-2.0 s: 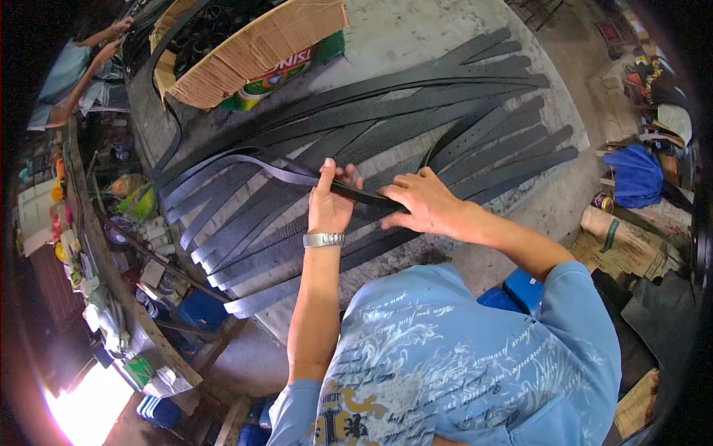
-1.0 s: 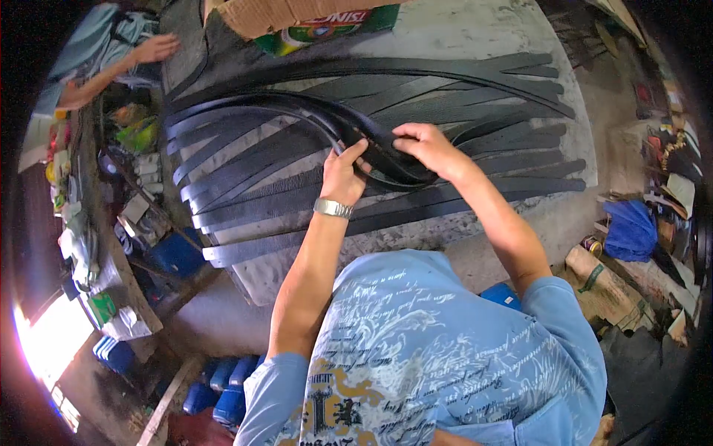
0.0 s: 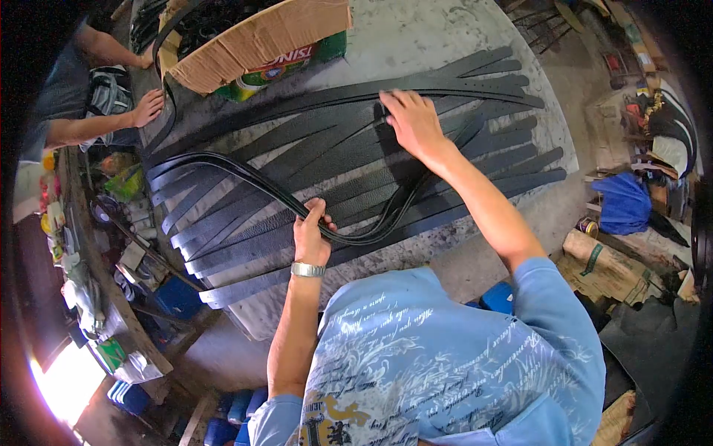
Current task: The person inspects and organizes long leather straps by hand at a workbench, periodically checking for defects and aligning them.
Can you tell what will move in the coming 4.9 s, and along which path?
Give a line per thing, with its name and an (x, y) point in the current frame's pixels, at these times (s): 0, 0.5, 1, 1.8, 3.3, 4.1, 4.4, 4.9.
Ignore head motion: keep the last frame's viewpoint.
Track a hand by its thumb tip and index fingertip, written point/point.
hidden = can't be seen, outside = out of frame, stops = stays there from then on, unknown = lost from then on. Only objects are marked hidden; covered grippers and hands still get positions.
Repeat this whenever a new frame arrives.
bundle of black leather straps: (329, 233) (326, 236) (325, 237) (328, 238) (322, 266) (267, 417) outside (218, 421)
left hand: (321, 202)/(318, 203) (318, 209)/(315, 209) (318, 209)/(317, 207) (319, 210)/(318, 206) (289, 260)/(299, 253) (201, 438)/(196, 430) (256, 403)/(265, 395) (230, 417)/(209, 411)
right hand: (392, 119)/(386, 100) (395, 154)/(388, 138) (393, 105)/(391, 91) (408, 160)/(402, 151) (353, 274)/(331, 250) (300, 432)/(274, 436) outside (219, 427)/(205, 424)

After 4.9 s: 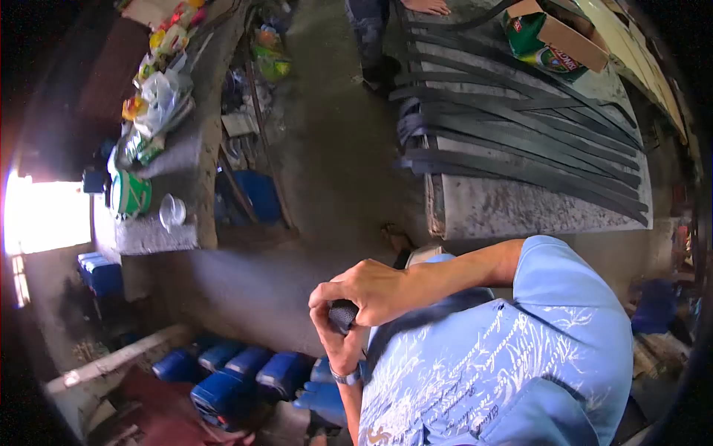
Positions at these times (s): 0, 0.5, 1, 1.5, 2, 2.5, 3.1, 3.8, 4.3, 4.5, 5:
bundle of black leather straps: (342, 316) (252, 202) (217, 63) (198, 43) (221, 4) outside outside outside outside outside outside
left hand: (363, 318)/(319, 296) (256, 221)/(235, 206) (196, 125)/(184, 119) (202, 41)/(199, 37) outside outside outside outside outside outside outside
right hand: (348, 323)/(322, 306) (258, 207)/(255, 177) (218, 55)/(221, 36) (233, 44)/(232, 27) (220, 17)/(227, 4) outside outside outside outside outside unknown

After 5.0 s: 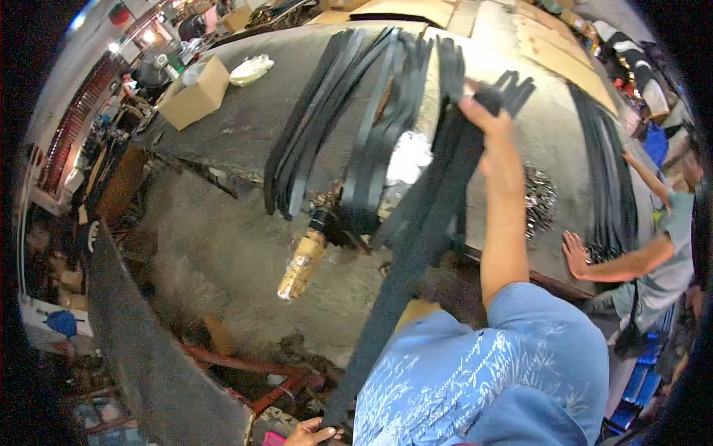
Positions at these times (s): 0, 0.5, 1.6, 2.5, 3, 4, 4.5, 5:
bundle of black leather straps: (421, 234) (387, 109) hidden (264, 98) (286, 119) (279, 113) (285, 101) (323, 103)
left hand: (333, 429)/(333, 426) (310, 352)/(309, 358) unknown
right hand: (464, 99)/(465, 85) (402, 15)/(406, 10) unknown

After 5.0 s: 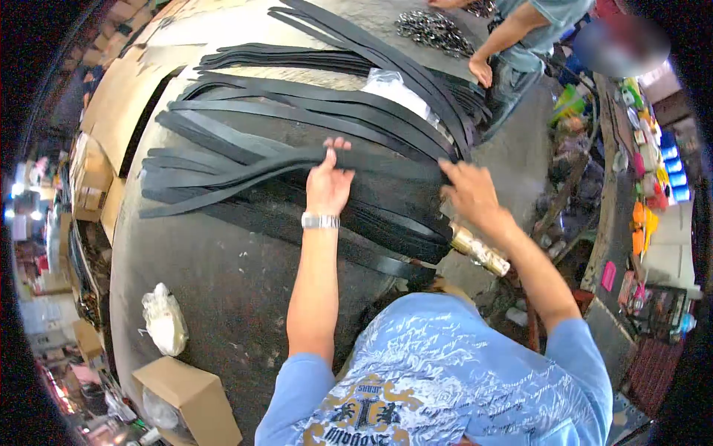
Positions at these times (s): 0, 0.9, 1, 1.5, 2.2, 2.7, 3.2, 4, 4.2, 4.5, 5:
bundle of black leather straps: (317, 159) (338, 126) (324, 133) (310, 128) (280, 115) (295, 107) (318, 121) (347, 140) (354, 148) (332, 163) (342, 109)
left hand: (327, 151)/(331, 142) (308, 113)/(307, 113) (266, 119)/(267, 119) (268, 118)/(282, 111) (302, 142)/(289, 141) (368, 158)/(358, 158) (437, 212)/(445, 209) (410, 157)/(429, 148) (338, 138)/(360, 120) (235, 141)/(254, 118) (172, 49)/(190, 39)
right hand: (447, 192)/(444, 163) (450, 158)/(445, 136) (478, 175)/(474, 156) (477, 188)/(475, 172) (479, 172)/(479, 172) (486, 171)/(484, 169) (498, 218)/(501, 183) (466, 228)/(474, 194) (491, 227)/(497, 205) (535, 243)/(537, 229) (523, 224)/(526, 207)

